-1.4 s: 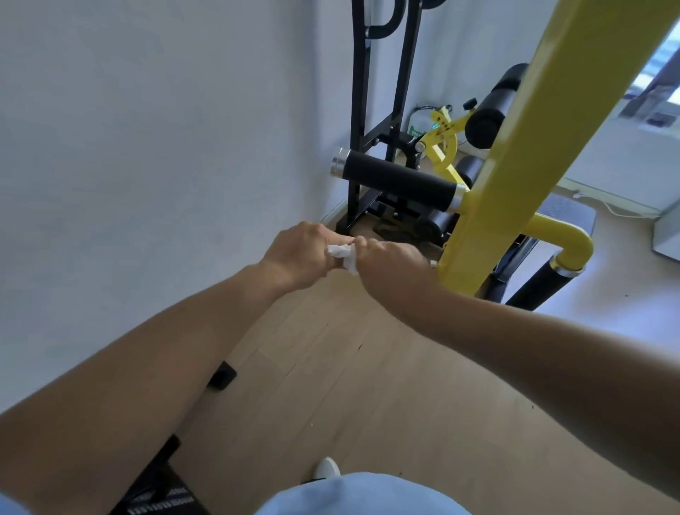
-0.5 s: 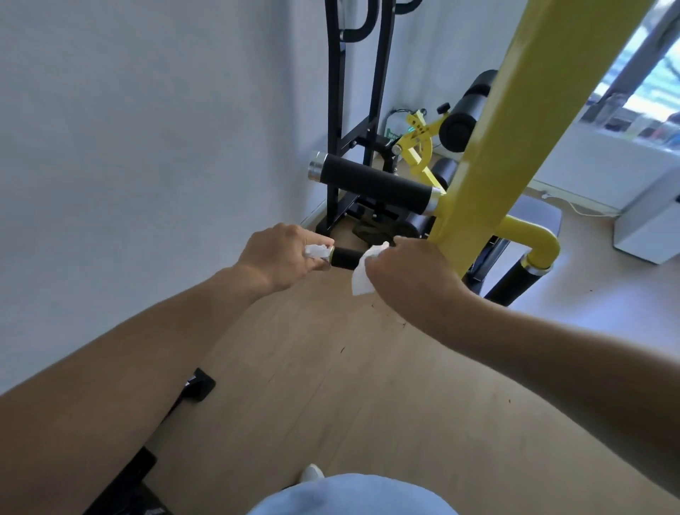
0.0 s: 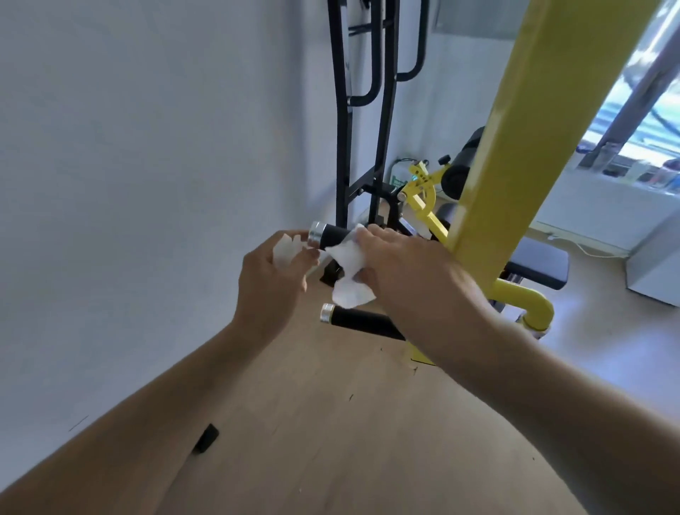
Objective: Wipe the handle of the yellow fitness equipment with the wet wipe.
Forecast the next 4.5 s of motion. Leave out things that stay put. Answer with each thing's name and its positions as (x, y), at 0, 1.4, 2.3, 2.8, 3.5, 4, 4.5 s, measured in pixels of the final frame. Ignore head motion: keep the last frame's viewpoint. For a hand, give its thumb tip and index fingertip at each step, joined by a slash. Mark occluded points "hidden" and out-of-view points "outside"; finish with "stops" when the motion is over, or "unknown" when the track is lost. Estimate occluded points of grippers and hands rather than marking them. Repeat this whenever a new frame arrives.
white wet wipe: (350, 271) (377, 246) (358, 233) (346, 227) (375, 236) (376, 236) (385, 235)
small crumpled white wipe: (288, 251) (295, 235) (291, 229) (301, 229) (304, 221) (301, 216) (305, 213)
left hand: (312, 245)/(318, 247) (321, 221)/(331, 230) (319, 217)/(329, 219) (326, 218)/(336, 233) (330, 214)/(335, 219) (328, 211)/(330, 217) (330, 208)/(333, 219)
right hand: (360, 254)/(353, 219) (403, 254)/(416, 224) (350, 253)/(373, 233) (325, 249)/(348, 214) (380, 237)/(397, 234) (394, 233)/(402, 215) (398, 233)/(406, 198)

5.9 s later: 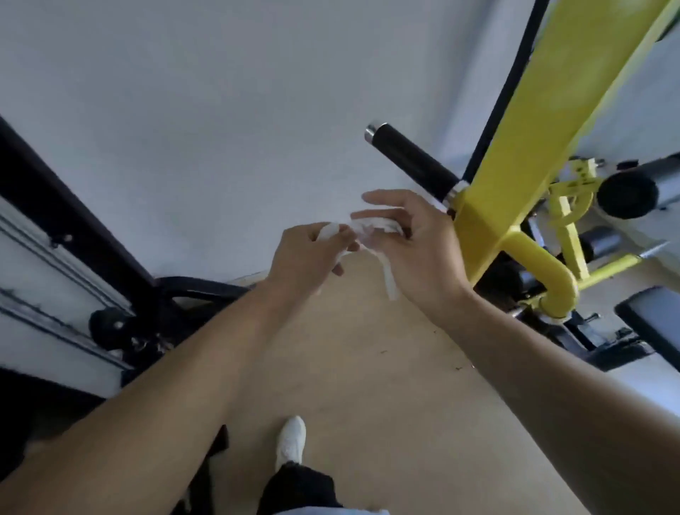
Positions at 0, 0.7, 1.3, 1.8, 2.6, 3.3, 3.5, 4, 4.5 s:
white wet wipe: (376, 242) outside outside hidden hidden hidden hidden hidden hidden
small crumpled white wipe: (328, 230) outside outside hidden hidden hidden hidden hidden hidden
left hand: (351, 223)/(358, 245) outside outside unknown
right hand: (370, 226)/(367, 200) outside outside outside unknown

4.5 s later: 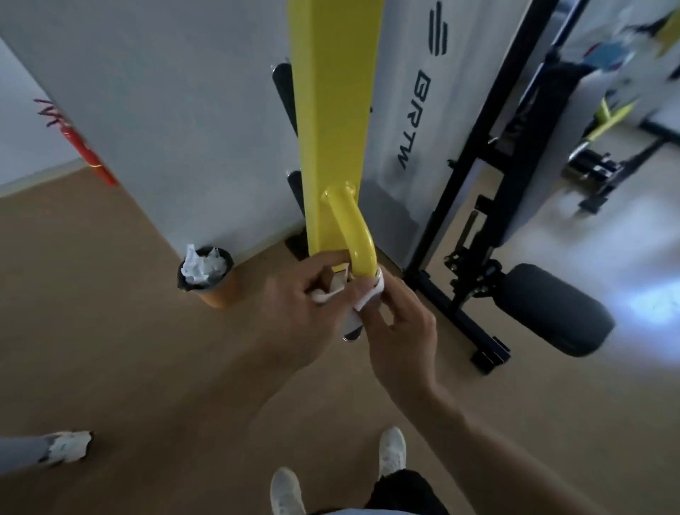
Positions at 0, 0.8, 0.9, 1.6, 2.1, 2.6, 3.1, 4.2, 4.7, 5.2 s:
white wet wipe: (364, 299) (364, 303) (358, 312) (362, 303) (363, 308) (358, 320) (355, 319) (226, 150) (261, 105) (298, 89)
small crumpled white wipe: (324, 293) (346, 274) (344, 267) (354, 262) (350, 261) (346, 289) (321, 297) (250, 163) hidden hidden
left hand: (366, 276)/(358, 264) (389, 278)/(381, 273) (388, 274)/(377, 268) (398, 269)/(388, 259) (393, 269)/(379, 262) (397, 295)/(379, 260) (371, 296)/(347, 250) (252, 120)/(257, 95) (275, 65)/(291, 61) (289, 81)/(316, 54)
right hand: (360, 292)/(363, 265) (354, 300)/(357, 289) (349, 308)/(353, 304) (361, 298)/(367, 281) (354, 309)/(362, 306) (355, 301)/(360, 282) (356, 309)/(352, 296) (230, 153)/(203, 127) (248, 105)/(305, 53) (293, 98)/(318, 64)

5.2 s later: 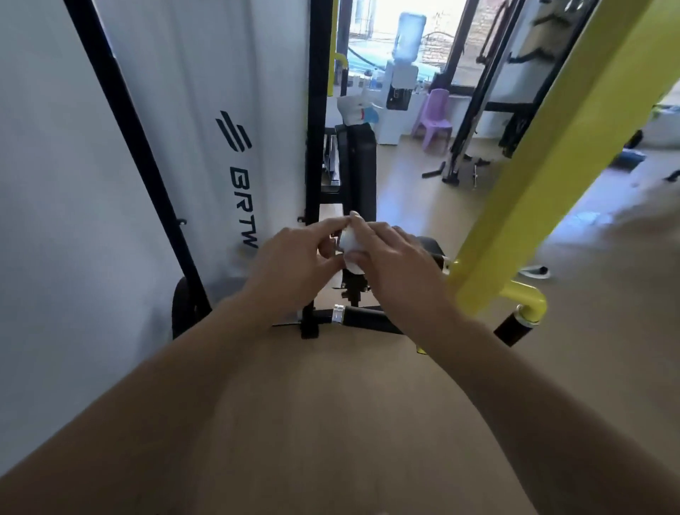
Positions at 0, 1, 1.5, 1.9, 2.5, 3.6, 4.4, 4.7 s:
white wet wipe: (350, 248) hidden hidden (400, 247) (400, 247) hidden (358, 244) (364, 271)
left hand: (352, 247)/(355, 212) (362, 237)/(356, 215) (362, 231)/(356, 209) (358, 232)/(354, 208) (361, 232)/(356, 210) (357, 236)/(356, 220) (282, 265)/(309, 275) (320, 229)/(322, 248)
right hand: (355, 258)/(358, 218) (367, 255)/(367, 215) (364, 246)/(377, 227) (408, 249)/(400, 231) (408, 254)/(399, 232) (407, 246)/(417, 242) (355, 250)/(360, 229) (372, 272)/(354, 236)

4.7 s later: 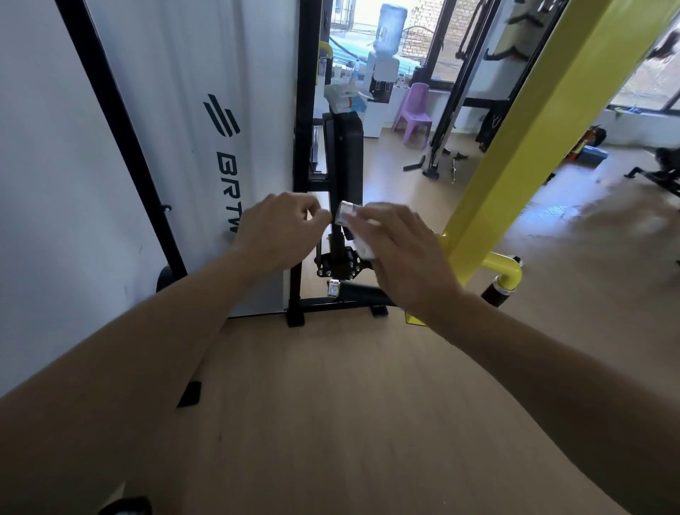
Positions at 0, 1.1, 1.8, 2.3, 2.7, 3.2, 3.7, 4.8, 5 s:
white wet wipe: (361, 244) (355, 300) (347, 300) (340, 296) (335, 291) (334, 312) (351, 305) (343, 293) (375, 298)
small crumpled white wipe: hidden hidden (318, 291) (303, 296) (295, 296) (292, 292) (307, 283) hidden hidden
left hand: (321, 205)/(321, 223) (339, 290)/(343, 279) (353, 299)/(350, 295) (336, 286)/(324, 311) (329, 292)/(321, 300) (329, 289)/(323, 296) (340, 284)/(325, 282) (341, 295)/(341, 275) (338, 290)/(341, 271)
right hand: (369, 245)/(353, 211) (353, 319)/(368, 275) (335, 282)/(357, 286) (359, 275)/(359, 285) (341, 284)/(350, 284) (338, 296)/(335, 298) (358, 280)/(362, 279) (349, 300)/(342, 282) (385, 307)/(374, 286)

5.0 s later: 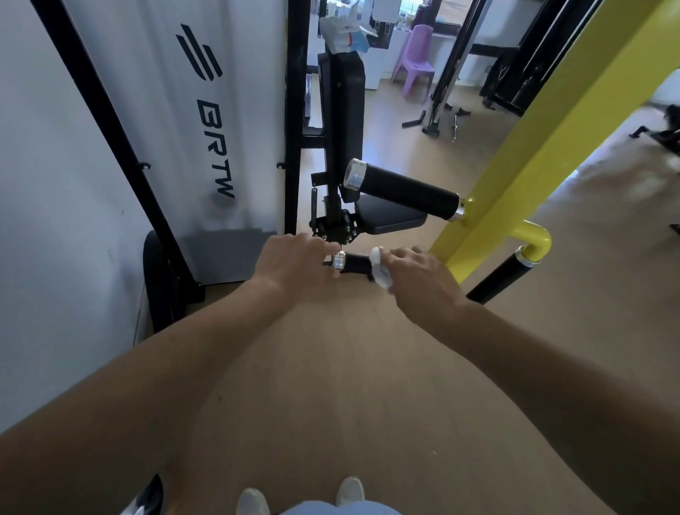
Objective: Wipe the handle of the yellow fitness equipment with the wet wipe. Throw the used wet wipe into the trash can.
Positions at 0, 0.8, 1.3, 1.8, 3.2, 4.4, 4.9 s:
white wet wipe: (380, 269) (366, 271) (384, 269) (349, 265) (362, 270) (246, 365) (167, 510)
left hand: (340, 260)/(343, 239) (347, 259)/(339, 252) (341, 260)/(337, 248) (336, 259)/(334, 252) (338, 266)/(341, 248) (223, 406)/(214, 395) outside
right hand: (392, 279)/(379, 256) (353, 282)/(353, 253) (407, 267)/(394, 262) (354, 273)/(341, 260) (366, 273)/(355, 265) (261, 358)/(245, 369) (166, 508)/(168, 490)

